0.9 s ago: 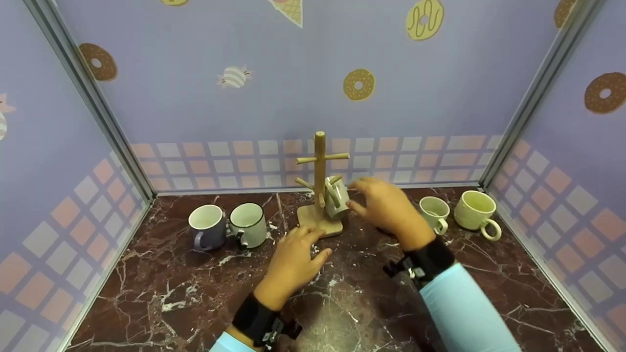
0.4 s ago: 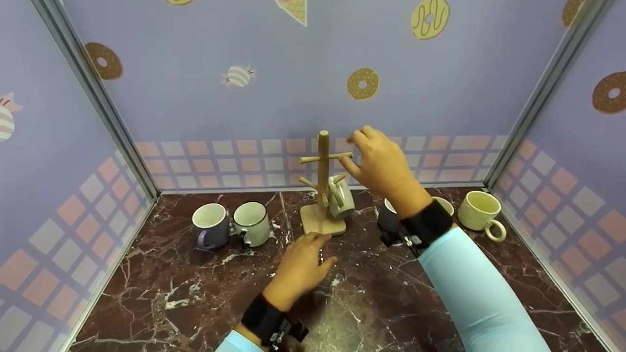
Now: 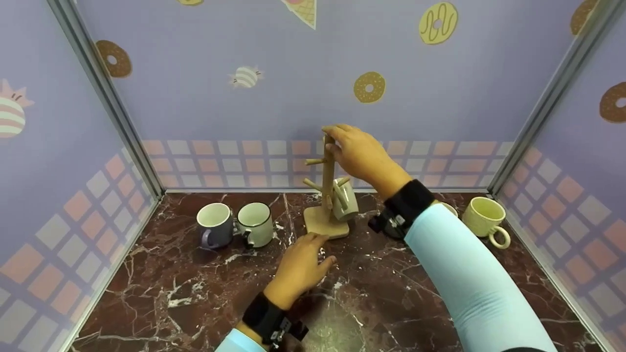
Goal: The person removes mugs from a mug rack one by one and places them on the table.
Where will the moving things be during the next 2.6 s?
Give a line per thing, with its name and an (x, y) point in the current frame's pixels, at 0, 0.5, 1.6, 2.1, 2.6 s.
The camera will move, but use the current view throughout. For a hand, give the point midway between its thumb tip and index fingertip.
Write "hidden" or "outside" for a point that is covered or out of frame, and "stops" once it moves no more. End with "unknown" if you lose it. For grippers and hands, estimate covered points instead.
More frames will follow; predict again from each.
left hand: (329, 243) (324, 240) (315, 229) stops

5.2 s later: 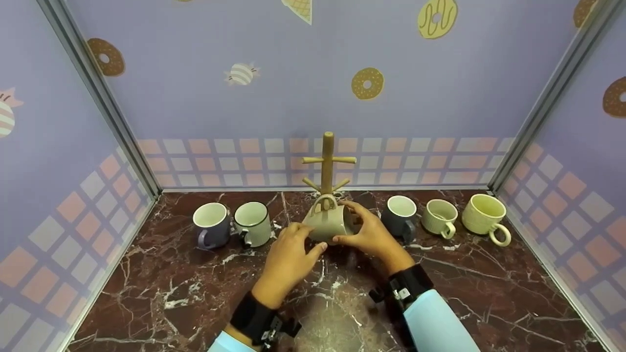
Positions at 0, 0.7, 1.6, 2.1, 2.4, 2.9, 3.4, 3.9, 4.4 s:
large taupe mug: (329, 224) (335, 227) (341, 253) (334, 249) (317, 235) (247, 202) (182, 193) (151, 210) (163, 224)
left hand: (316, 231) (310, 225) (318, 241) (308, 237) (291, 223) (220, 198) (156, 199) (133, 217) (145, 229)
right hand: (333, 216) (338, 221) (334, 250) (330, 242) (329, 231) (332, 238) (337, 240) stops

